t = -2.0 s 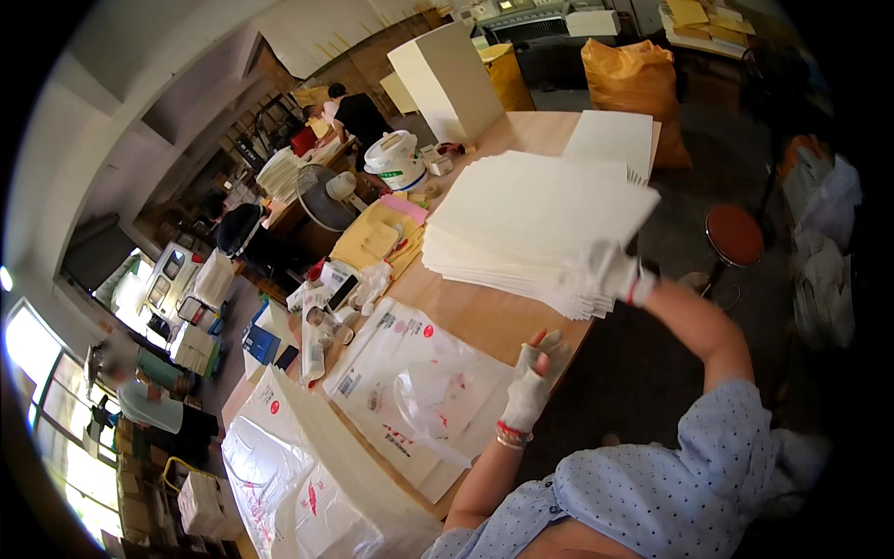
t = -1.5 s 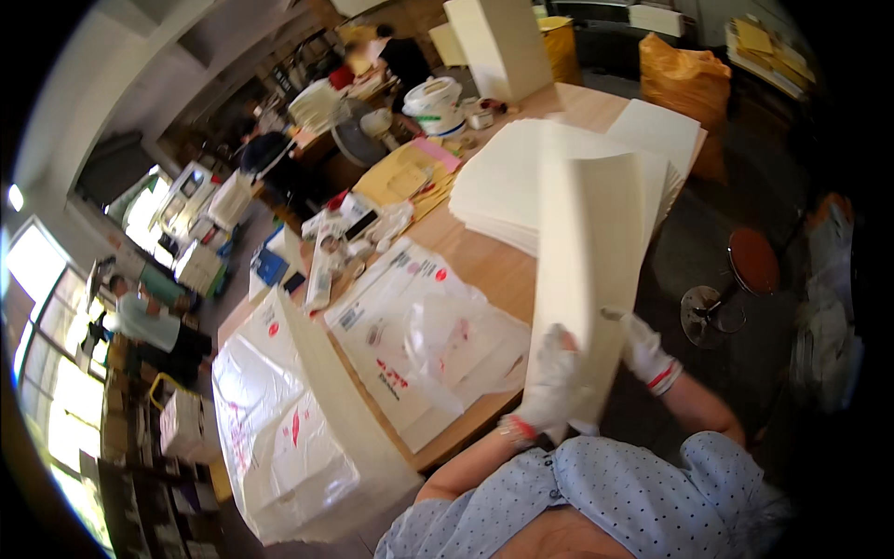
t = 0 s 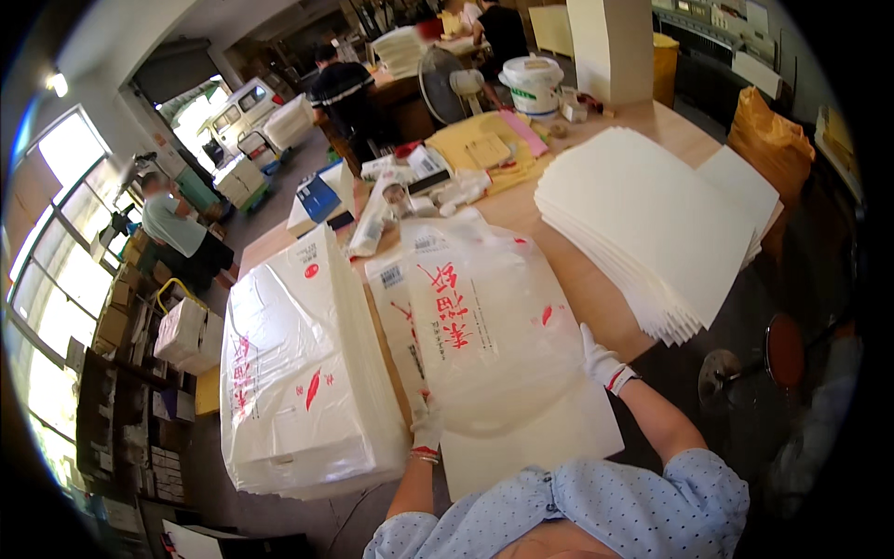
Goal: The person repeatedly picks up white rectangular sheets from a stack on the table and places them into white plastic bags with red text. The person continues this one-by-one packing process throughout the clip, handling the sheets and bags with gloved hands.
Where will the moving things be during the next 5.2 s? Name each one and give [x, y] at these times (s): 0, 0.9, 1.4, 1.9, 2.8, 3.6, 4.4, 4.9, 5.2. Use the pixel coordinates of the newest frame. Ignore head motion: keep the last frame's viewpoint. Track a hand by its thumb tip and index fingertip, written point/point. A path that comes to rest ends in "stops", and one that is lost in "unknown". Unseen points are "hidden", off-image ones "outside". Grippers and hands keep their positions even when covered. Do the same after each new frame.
white paper sheet: [506, 375] [486, 360] [502, 379] [494, 357] [304, 363] hidden hidden hidden hidden
white plastic bag with red text: [482, 319] [478, 341] [503, 379] [494, 360] [290, 365] stops
white paper sheet: [645, 221] [645, 221] [645, 221] [645, 221] [645, 221] [645, 221] [689, 215] [693, 323] [663, 334]
white plastic bag with red text: [394, 314] [394, 314] [394, 314] [394, 314] [394, 314] [463, 315] [497, 325] stops
left hand: [430, 393]/[428, 395] [441, 445]/[440, 449] [461, 498]/[459, 499] [461, 456]/[463, 460] [444, 458]/[443, 449] [453, 334]/[457, 333] [479, 325]/[467, 303] [593, 366]/[600, 353] [600, 411]/[601, 376]
right hand: [587, 359]/[588, 324] [604, 384]/[607, 356] [620, 449]/[625, 432] [610, 405]/[606, 403] [512, 448]/[510, 447] [517, 364]/[515, 359] [693, 326]/[703, 291] [696, 361]/[688, 354] [653, 376]/[653, 355]

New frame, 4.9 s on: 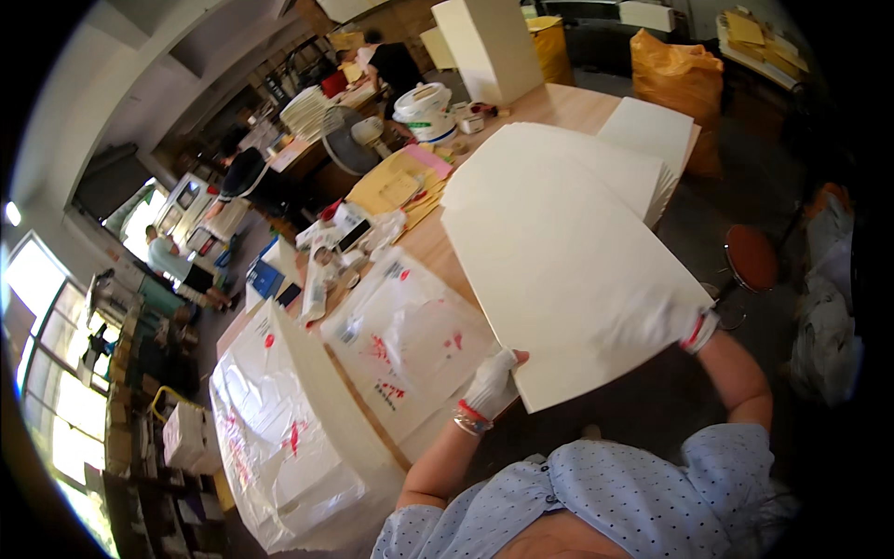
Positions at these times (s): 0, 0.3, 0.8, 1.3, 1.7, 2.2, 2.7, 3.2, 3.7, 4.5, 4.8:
white paper sheet: [566, 279] [563, 291] [506, 308] [473, 363] [467, 363] [471, 379] [463, 371] [478, 378] [480, 371] [271, 399] [275, 421]
white plastic bag with red text: [405, 342] [405, 342] [395, 347] [380, 332] [387, 324] [414, 327] [424, 336] [443, 351] [473, 370] [271, 406] [273, 423]
left hand: [522, 350]/[530, 337] [550, 389]/[539, 357] [386, 309]/[388, 296] [469, 339]/[458, 318] [441, 373]/[441, 356] [397, 404]/[385, 398] [418, 432]/[410, 428] [442, 446]/[434, 451] [482, 478]/[478, 476] [238, 534]/[231, 526] [289, 544]/[288, 529]
right hand: [627, 309]/[618, 306] [592, 339]/[588, 320] [569, 377]/[567, 368] [487, 312]/[490, 286] [471, 290]/[483, 293] [511, 322]/[514, 316] [518, 329]/[524, 332] [545, 332]/[556, 339] [596, 371]/[608, 375] [385, 430]/[384, 436] [372, 486]/[370, 484]

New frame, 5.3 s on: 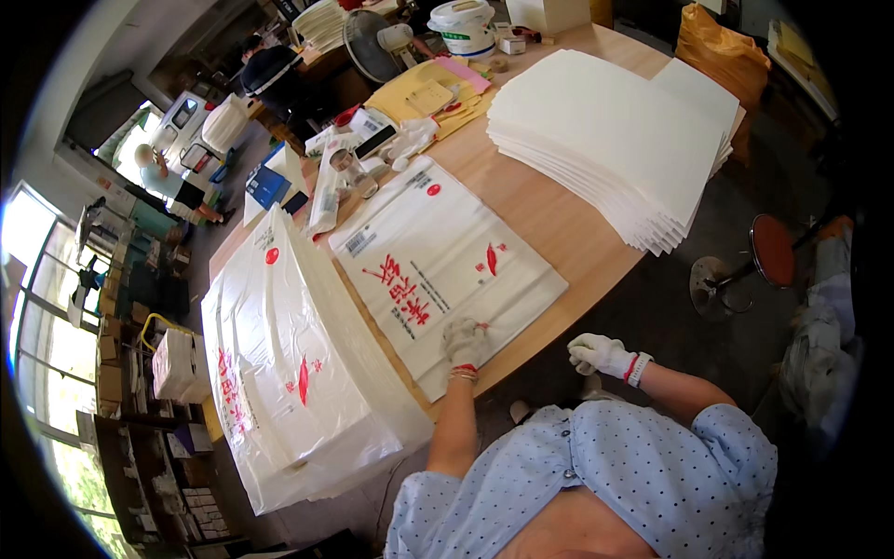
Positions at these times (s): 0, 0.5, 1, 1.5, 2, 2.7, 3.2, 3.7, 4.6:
white paper sheet: [615, 126] [615, 126] [615, 126] [623, 118] [627, 238] [535, 276] [499, 302] [496, 313] [518, 309]
white plastic bag with red text: [444, 273] [436, 258] [461, 260] [450, 268] [450, 268] [418, 267] [439, 258] [468, 266] [525, 309]
left hand: [482, 326]/[475, 327] [424, 291]/[429, 289] [427, 253]/[408, 234] [598, 281]/[602, 265] [611, 331]/[600, 288] [428, 225]/[430, 213] [525, 298]/[520, 274] [440, 368]/[426, 360] [487, 419]/[489, 418]
right hand: [572, 352]/[568, 353] [505, 294]/[500, 288] [517, 320]/[506, 310] [672, 203]/[673, 190] [681, 268]/[665, 259] [613, 316]/[611, 318] [544, 234]/[551, 213] [578, 281]/[574, 251] [641, 318]/[631, 320]

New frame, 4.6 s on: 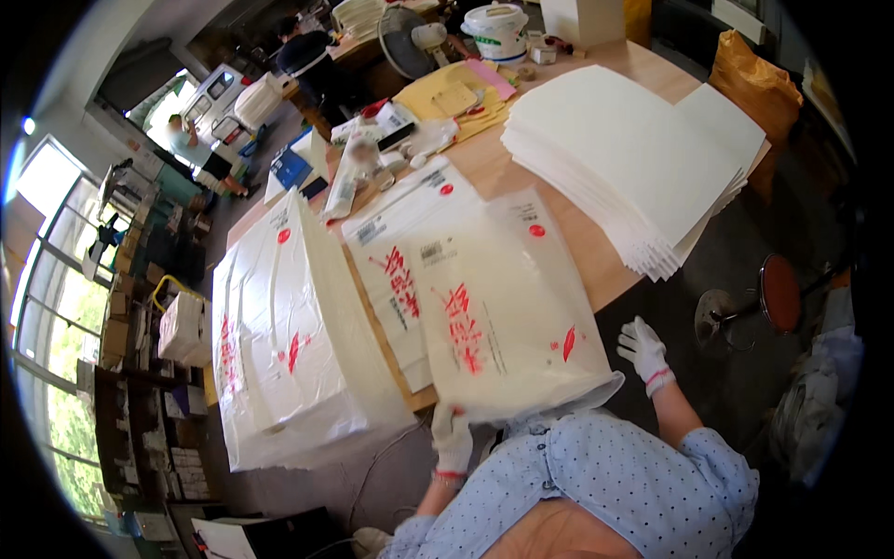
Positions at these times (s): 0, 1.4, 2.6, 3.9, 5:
white plastic bag with red text: [510, 314] [268, 322] stops
white paper sheet: [629, 147] [629, 147] [629, 147] [637, 245] [505, 299]
white plastic bag with red text: [402, 259] [447, 263] [457, 258] [467, 254] [466, 228]
left hand: [461, 415]/[462, 415] [475, 319]/[471, 324] [456, 243]/[439, 217] [483, 256]/[451, 229] [430, 307]/[416, 294]
right hand: [630, 341]/[621, 342] [527, 361]/[526, 368] [512, 304]/[508, 289] [637, 333]/[638, 321] [563, 246]/[568, 241]

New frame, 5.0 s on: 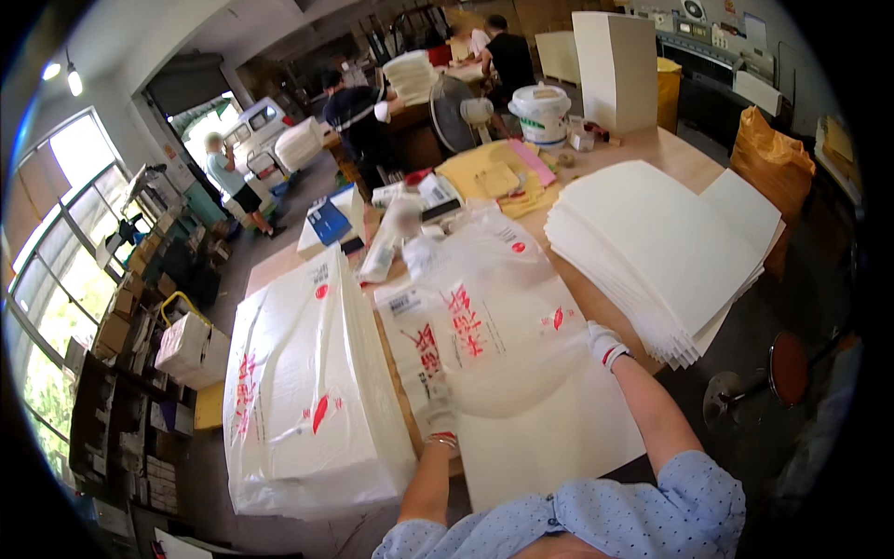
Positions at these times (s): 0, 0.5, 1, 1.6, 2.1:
white paper sheet: [524, 384] [521, 396] [529, 381] [325, 358] [304, 393]
white plastic bag with red text: [492, 314] [519, 387] [530, 384] [324, 368] [304, 393]
left hand: [451, 388]/[438, 375] [467, 487]/[459, 478] [478, 500]/[476, 505] [223, 504]/[231, 498] [423, 497]/[423, 492]
right hand: [583, 335]/[587, 329] [625, 416]/[627, 419] [633, 441]/[639, 441] [455, 418]/[446, 415] [488, 480]/[483, 477]

